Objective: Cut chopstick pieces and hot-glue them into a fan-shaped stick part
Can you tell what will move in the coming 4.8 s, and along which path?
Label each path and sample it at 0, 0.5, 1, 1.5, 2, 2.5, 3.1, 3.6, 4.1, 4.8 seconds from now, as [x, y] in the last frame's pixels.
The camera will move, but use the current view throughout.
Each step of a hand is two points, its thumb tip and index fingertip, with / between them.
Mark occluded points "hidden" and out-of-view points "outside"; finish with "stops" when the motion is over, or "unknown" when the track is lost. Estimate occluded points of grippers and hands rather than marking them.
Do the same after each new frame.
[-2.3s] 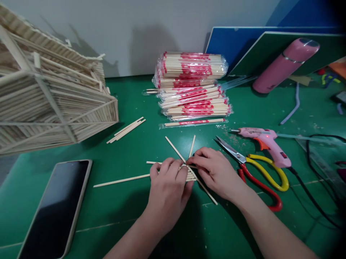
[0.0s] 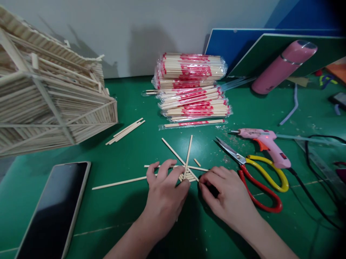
left hand: [187, 183]/[191, 186] [188, 183]/[190, 187] [189, 183]/[191, 186] [191, 181]/[192, 182] [190, 181]/[190, 174] [189, 183]/[191, 177] [189, 184]/[192, 179] [188, 183]/[192, 182] [188, 184]/[191, 177] [187, 185]/[192, 182]
right hand: [204, 184]/[202, 188] [204, 184]/[203, 188] [203, 186]/[202, 190] [203, 186]/[203, 191] [203, 186]/[203, 190] [204, 190]/[204, 195] [203, 189]/[203, 194] [203, 189]/[202, 194] [204, 190]/[203, 194] [203, 189]/[197, 183]

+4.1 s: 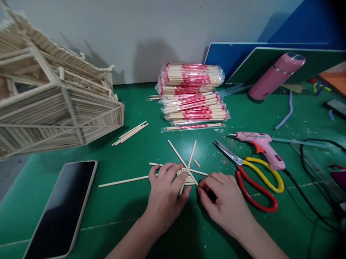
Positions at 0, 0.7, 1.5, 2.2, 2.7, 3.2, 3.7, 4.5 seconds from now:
left hand: [188, 183]/[191, 176] [187, 183]/[191, 181] [187, 183]/[191, 177] [187, 184]/[189, 184] [187, 184]/[189, 183] [191, 190]/[194, 181] [191, 190]/[196, 186] [190, 189]/[195, 186]
right hand: [202, 188]/[202, 193] [201, 187]/[196, 182] [194, 185]/[195, 184] [194, 183]/[195, 185] [196, 184]/[196, 184] [208, 187]/[203, 180] [207, 191]/[202, 183] [207, 186]/[204, 178]

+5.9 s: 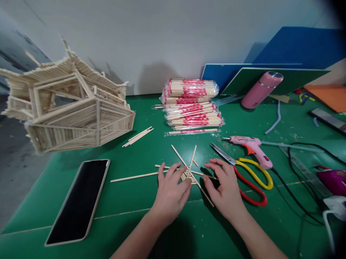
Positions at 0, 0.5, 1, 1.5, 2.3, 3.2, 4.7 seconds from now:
long wooden chopstick: [151, 174] [152, 176] [152, 175] [152, 175] [149, 176] [135, 185] [152, 171]
short cut chopstick piece: [196, 163] [199, 167] [203, 164] [205, 159] stops
left hand: [190, 183]/[194, 183] [193, 190]/[195, 190] [192, 190]/[195, 189] [193, 189]/[195, 189] [184, 191]/[186, 179] [144, 190]/[149, 188] [195, 185]/[196, 185]
right hand: [208, 178]/[206, 166] [205, 170]/[202, 162] [207, 167]/[202, 162] [210, 163]/[206, 158] [208, 186]/[202, 179] [197, 186]/[192, 187] [215, 180]/[211, 172]

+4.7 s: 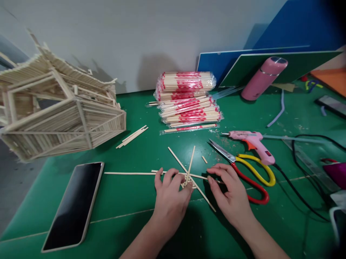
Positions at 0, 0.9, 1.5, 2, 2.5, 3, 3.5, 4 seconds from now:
long wooden chopstick: [146, 173] [145, 175] [128, 182] [129, 191] [146, 224] [155, 203] [160, 198] [163, 202]
left hand: [191, 185]/[193, 185] [189, 188]/[191, 185] [141, 185]/[151, 179] [139, 197]/[149, 193] [170, 212]/[177, 204] [171, 193]/[176, 184] [173, 182]/[175, 182] [184, 202]/[189, 194]
right hand: [212, 180]/[208, 172] [213, 181]/[208, 172] [228, 189]/[223, 179] [235, 198]/[229, 187] [271, 165]/[271, 156] [260, 153]/[260, 147] [246, 170]/[245, 161] [212, 198]/[205, 188]

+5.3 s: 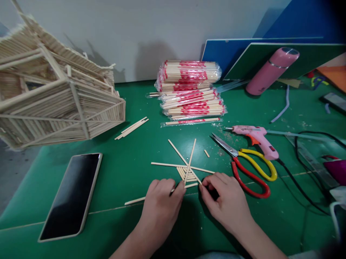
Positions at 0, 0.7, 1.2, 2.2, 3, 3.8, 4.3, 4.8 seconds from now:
long wooden chopstick: [162, 194] [163, 190] [162, 188] [162, 188] [163, 187] [163, 186] [163, 186] [160, 189]
left hand: [180, 190]/[185, 185] [179, 191]/[184, 182] [179, 189]/[181, 184] [180, 189]/[183, 182] [182, 187]/[184, 182] [182, 185]/[183, 182] [182, 185]/[183, 183] [175, 188]/[179, 189]
right hand: [203, 186]/[204, 190] [204, 187]/[197, 182] [207, 185]/[203, 180] [204, 186]/[199, 184] [205, 186]/[200, 185] [205, 185]/[200, 185] [205, 185]/[200, 185] [218, 183]/[213, 173]

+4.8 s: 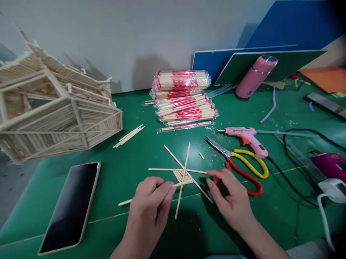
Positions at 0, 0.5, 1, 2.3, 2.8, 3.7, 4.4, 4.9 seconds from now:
long wooden chopstick: [156, 193] [169, 192] [171, 193] [169, 191] [175, 190] [171, 202] [172, 192] [175, 201]
red and yellow handled scissors: [236, 163] [234, 163] [247, 167] [211, 194] [214, 198] [215, 203] [213, 199] [216, 204]
left hand: [171, 190]/[175, 192] [177, 181]/[181, 187] [176, 178]/[182, 184] [179, 184]/[181, 193] [183, 187]/[192, 191] [184, 199]/[194, 208] [182, 188]/[190, 194] [188, 191]/[202, 200]
right hand: [211, 183]/[207, 175] [246, 166]/[245, 159] [256, 173]/[250, 160] [216, 228]/[208, 185] [210, 222]/[208, 190] [209, 224]/[206, 193] [205, 217]/[207, 194] [210, 218]/[209, 207]

